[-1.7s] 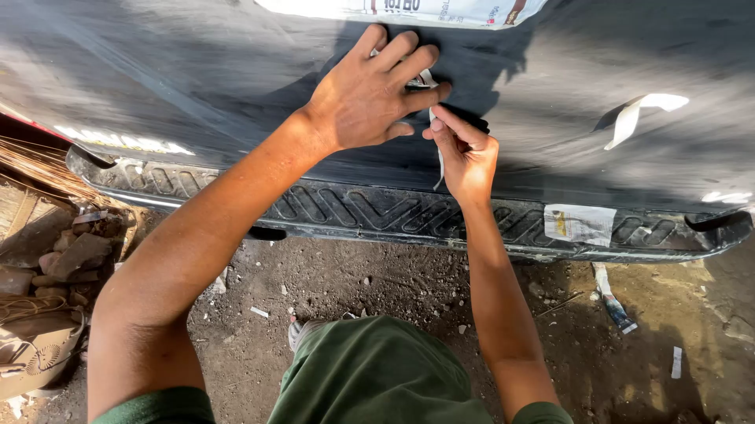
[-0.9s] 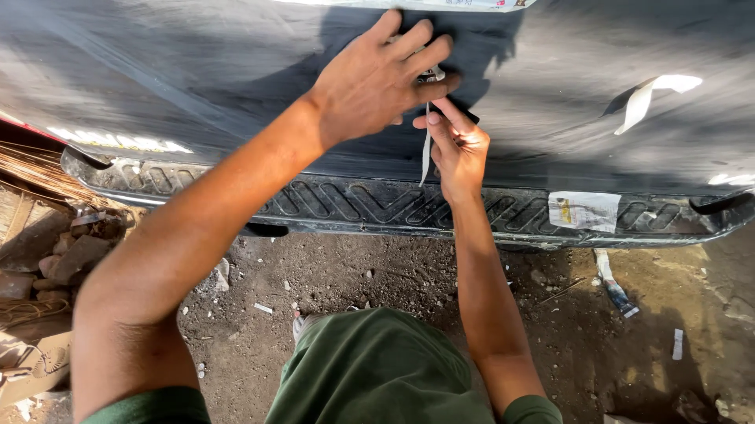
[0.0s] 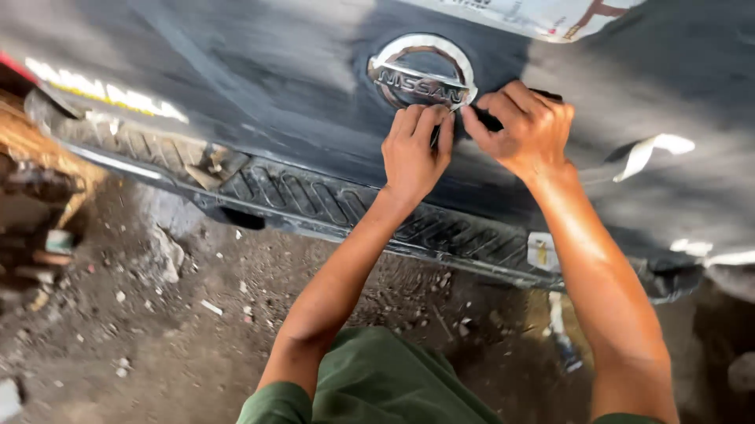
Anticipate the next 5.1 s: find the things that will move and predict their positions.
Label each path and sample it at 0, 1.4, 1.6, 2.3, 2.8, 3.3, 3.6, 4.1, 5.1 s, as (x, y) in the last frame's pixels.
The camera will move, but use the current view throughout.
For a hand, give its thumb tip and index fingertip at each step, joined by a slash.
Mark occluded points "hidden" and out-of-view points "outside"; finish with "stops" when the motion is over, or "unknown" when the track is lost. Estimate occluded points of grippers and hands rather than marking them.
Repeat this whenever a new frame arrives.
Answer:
white masking tape strip: (458, 105) (451, 102) (449, 104) (446, 105) (452, 106) (445, 109) (444, 110) (438, 111) (426, 111)
left hand: (446, 115)/(444, 110) (439, 117)/(433, 117) (436, 117)/(429, 116) (430, 114)/(421, 118) (428, 118)/(418, 122) (419, 121)/(413, 121) (412, 117)/(406, 114) (403, 117)/(396, 114) (387, 107)/(381, 100)
right hand: (467, 103)/(485, 109) (469, 102)/(488, 102) (470, 101)/(490, 102) (465, 109)/(481, 103) (469, 104)/(483, 100) (457, 111)/(483, 103) (460, 116)/(483, 103) (444, 118)/(480, 104) (428, 122)/(457, 110)

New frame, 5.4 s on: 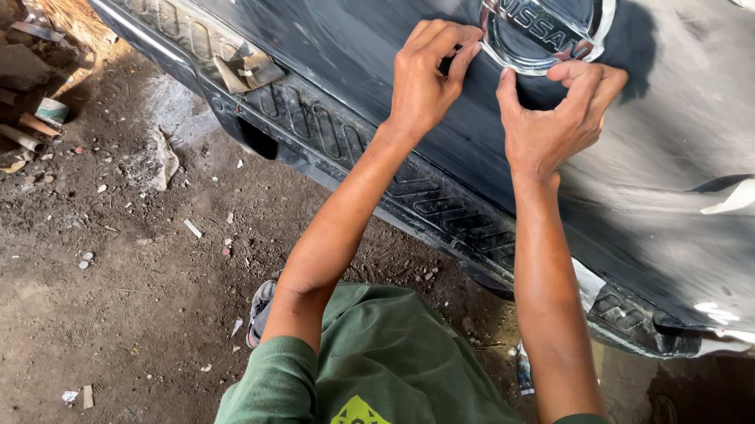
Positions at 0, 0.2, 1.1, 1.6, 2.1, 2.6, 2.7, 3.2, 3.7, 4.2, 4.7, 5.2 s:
white masking tape strip: (519, 71) (517, 67) (509, 60) (507, 60) (506, 60) (503, 60) (504, 61) (504, 68) (504, 66) (505, 69) (510, 88) (524, 81)
left hand: (478, 44)/(479, 29) (477, 39)/(476, 26) (474, 30)/(480, 5) (470, 32)/(487, 4) (474, 35)/(492, 4) (464, 30)/(482, 12) (468, 28)/(484, 8) (465, 8)/outside (467, 51)/(476, 21) (478, 40)/(452, 28) (501, 113)/(479, 56) (504, 132)/(499, 80)
right hand: (515, 85)/(555, 81) (507, 81)/(553, 81) (498, 68)/(553, 66) (490, 53)/(552, 64) (487, 45)/(547, 59) (487, 46)/(546, 63) (487, 47)/(545, 62) (483, 45)/(539, 64) (485, 59)/(539, 72) (488, 63)/(538, 87) (510, 99)/(556, 107) (529, 81)/(560, 90)

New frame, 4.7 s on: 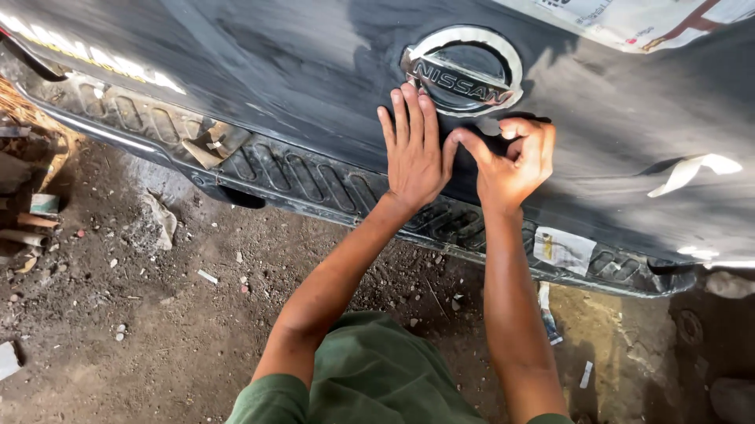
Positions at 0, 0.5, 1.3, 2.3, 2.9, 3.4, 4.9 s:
white masking tape strip: (458, 113) (465, 107) (469, 112) (478, 116) (495, 106) (509, 94) (458, 117)
left hand: (457, 135)/(422, 94) (465, 147)/(447, 105) (459, 152)/(452, 109) (501, 107)/(468, 108) (485, 115)/(509, 86) (506, 102)/(531, 66) (398, 64)/(407, 46)
right hand: (459, 129)/(502, 130) (472, 112)/(501, 115) (488, 109)/(501, 103) (517, 107)/(525, 96) (518, 116)/(527, 97) (504, 120)/(515, 97) (490, 108)/(514, 64)

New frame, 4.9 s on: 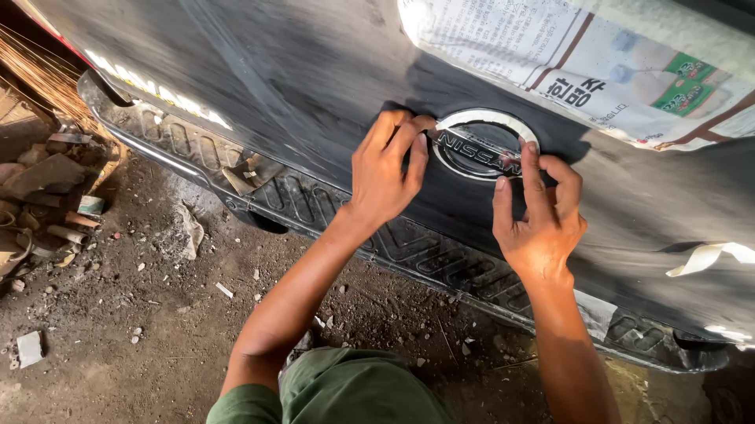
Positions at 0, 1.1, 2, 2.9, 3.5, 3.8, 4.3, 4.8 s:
white masking tape strip: (711, 251) (711, 251) (495, 309) (381, 290) (411, 286) (420, 275) (434, 254) (421, 158)
left hand: (420, 136)/(429, 122) (496, 194)/(465, 134) (462, 316)/(477, 287) (394, 280)/(399, 267) (412, 287)/(420, 279) (423, 269)/(424, 253) (415, 247)/(418, 225) (421, 170)/(425, 160)
right hand: (504, 180)/(529, 146) (535, 251)/(550, 239) (500, 316)/(499, 308) (406, 295)/(421, 266) (434, 278)/(432, 275) (422, 294)/(423, 269) (454, 262)/(450, 252) (446, 178)/(452, 178)

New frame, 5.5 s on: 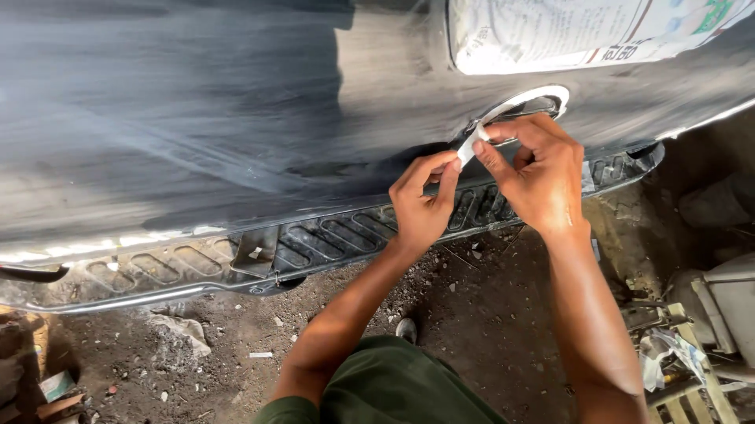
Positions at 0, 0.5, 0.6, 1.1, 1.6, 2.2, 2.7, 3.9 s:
white masking tape strip: (470, 146) (471, 139) (470, 137) (470, 133) (464, 136) (467, 131) (468, 134) (452, 149)
left hand: (457, 164)/(453, 154) (457, 164)/(464, 139) (456, 163)/(464, 137) (457, 160)/(460, 135) (449, 166)/(461, 135) (454, 161)/(463, 130) (444, 165)/(466, 126) (441, 158)/(466, 119)
right hand: (478, 146)/(491, 129) (474, 132)/(481, 124) (473, 132)/(480, 123) (471, 129)/(486, 124) (469, 130)/(479, 123) (474, 130)/(491, 122) (475, 124)/(483, 125) (490, 142)/(485, 151)

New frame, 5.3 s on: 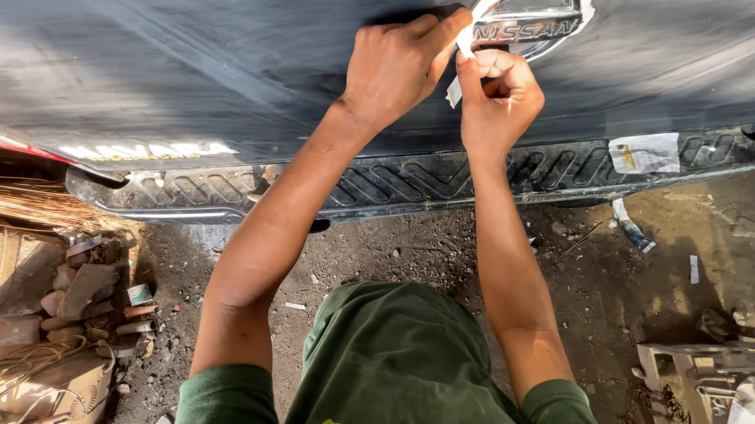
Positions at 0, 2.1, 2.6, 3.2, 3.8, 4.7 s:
left hand: (450, 43)/(465, 8) (453, 44)/(465, 22) (458, 48)/(465, 21) (472, 49)/(473, 5) (475, 47)/(463, 11) (466, 110)/(450, 70)
right hand: (467, 53)/(475, 62) (471, 58)/(482, 61) (476, 56)/(483, 62) (480, 59)/(489, 64) (472, 67)/(479, 67) (535, 132)/(539, 135)

